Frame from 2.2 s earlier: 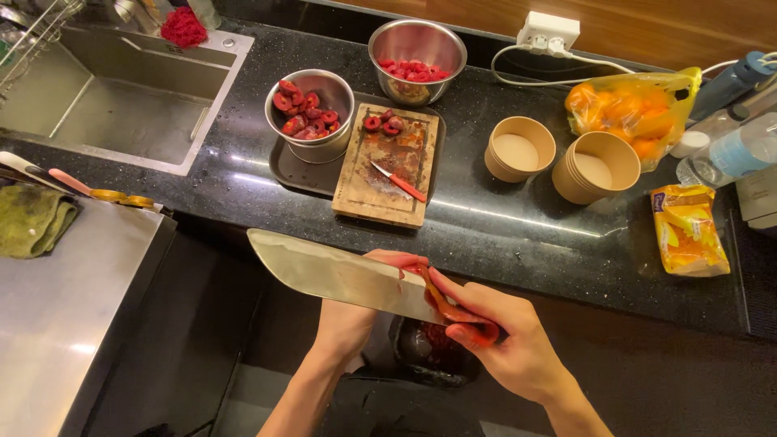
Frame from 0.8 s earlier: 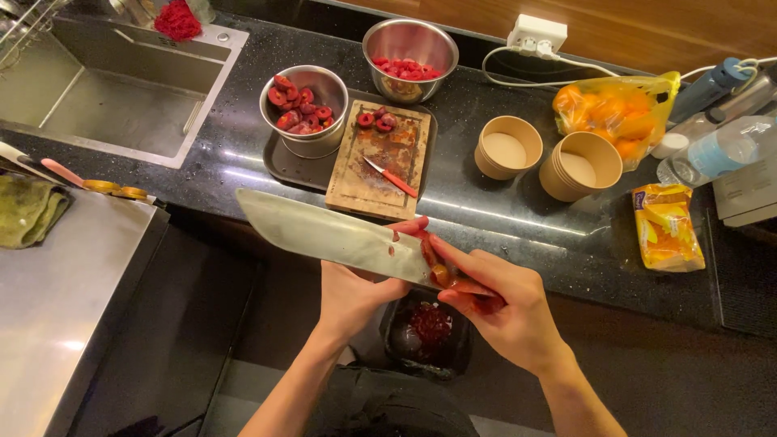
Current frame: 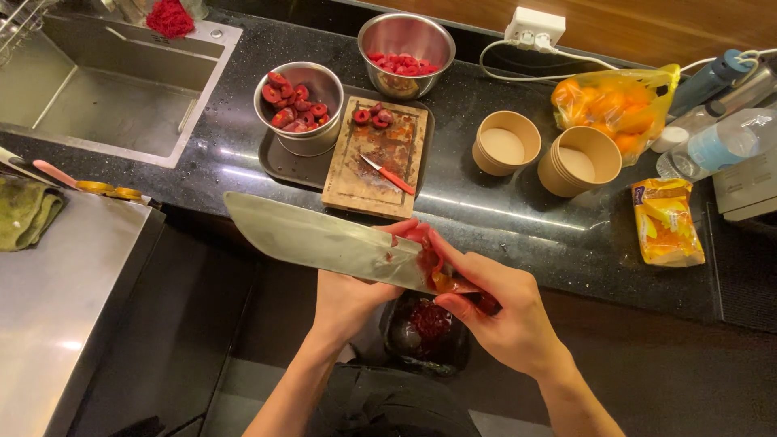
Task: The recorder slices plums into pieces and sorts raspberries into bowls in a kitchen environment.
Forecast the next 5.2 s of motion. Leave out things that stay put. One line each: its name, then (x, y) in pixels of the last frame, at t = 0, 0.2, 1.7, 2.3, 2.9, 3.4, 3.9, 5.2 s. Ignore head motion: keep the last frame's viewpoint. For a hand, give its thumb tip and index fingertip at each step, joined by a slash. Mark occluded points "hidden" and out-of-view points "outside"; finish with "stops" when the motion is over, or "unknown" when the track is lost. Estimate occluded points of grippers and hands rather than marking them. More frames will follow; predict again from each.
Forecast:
large kitchen knife: (352, 249) (355, 246) (364, 260) (367, 248) (372, 256) (403, 260) (492, 278) (450, 195)
red plum half: (415, 235) (417, 239) (421, 243) (425, 242) (428, 250) (452, 265) (391, 255) (414, 92)
left hand: (410, 277)/(412, 223) (409, 278)/(413, 227) (413, 271)/(420, 233) (422, 283)/(423, 231) (431, 283)/(427, 233) (443, 302)/(447, 264) (392, 270)/(386, 241) (423, 100)/(412, 88)
right hand: (437, 302)/(442, 244) (441, 298)/(449, 274) (444, 304)/(445, 247) (442, 305)/(443, 246) (441, 315)/(455, 250) (468, 324)/(474, 268) (517, 357)/(503, 303) (443, 238)/(470, 218)

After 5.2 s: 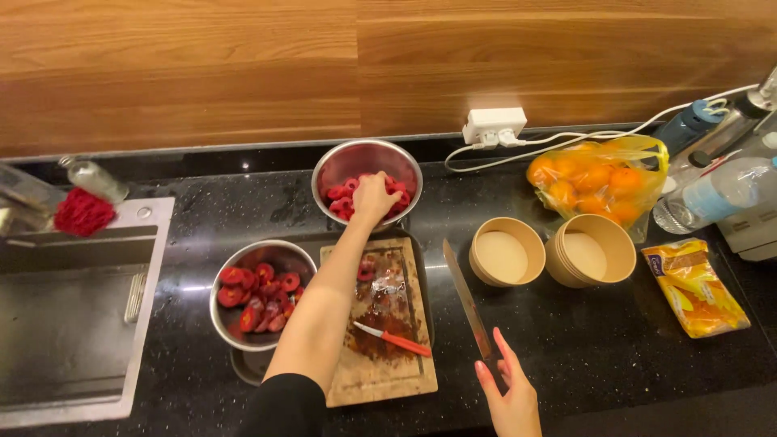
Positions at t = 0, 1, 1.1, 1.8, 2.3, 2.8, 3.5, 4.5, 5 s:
large kitchen knife: (469, 310) (465, 308) (473, 302) outside outside outside outside outside outside
left hand: (401, 195)/(385, 184) (383, 263)/(375, 250) (387, 249)/(377, 238) outside/(497, 436) outside outside outside outside outside
right hand: (479, 367)/(499, 332) (479, 361)/(494, 322) (493, 365)/(504, 326) outside outside outside outside outside outside

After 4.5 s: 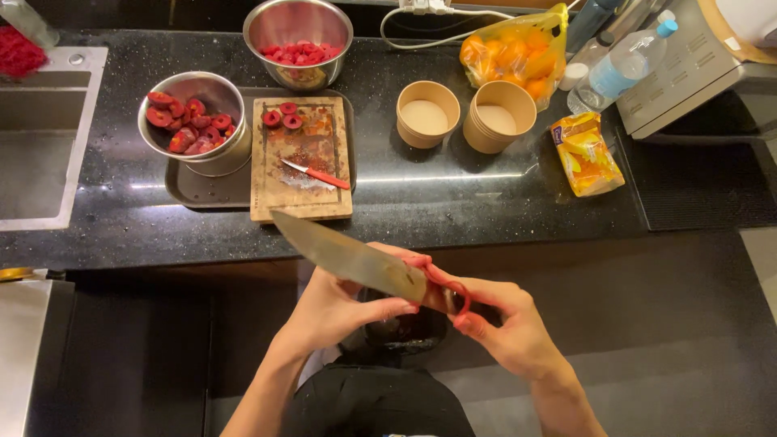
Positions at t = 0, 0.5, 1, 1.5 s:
large kitchen knife: (374, 269) (362, 267) (359, 277) (380, 261)
red plum half: (419, 266) (414, 250) (416, 261) hidden
left hand: (410, 310)/(416, 260) (412, 296)/(412, 238) (402, 310)/(414, 248) (413, 305)/(425, 252)
right hand: (451, 324)/(440, 273) (430, 316)/(437, 250) (440, 322)/(441, 260) (455, 313)/(449, 278)

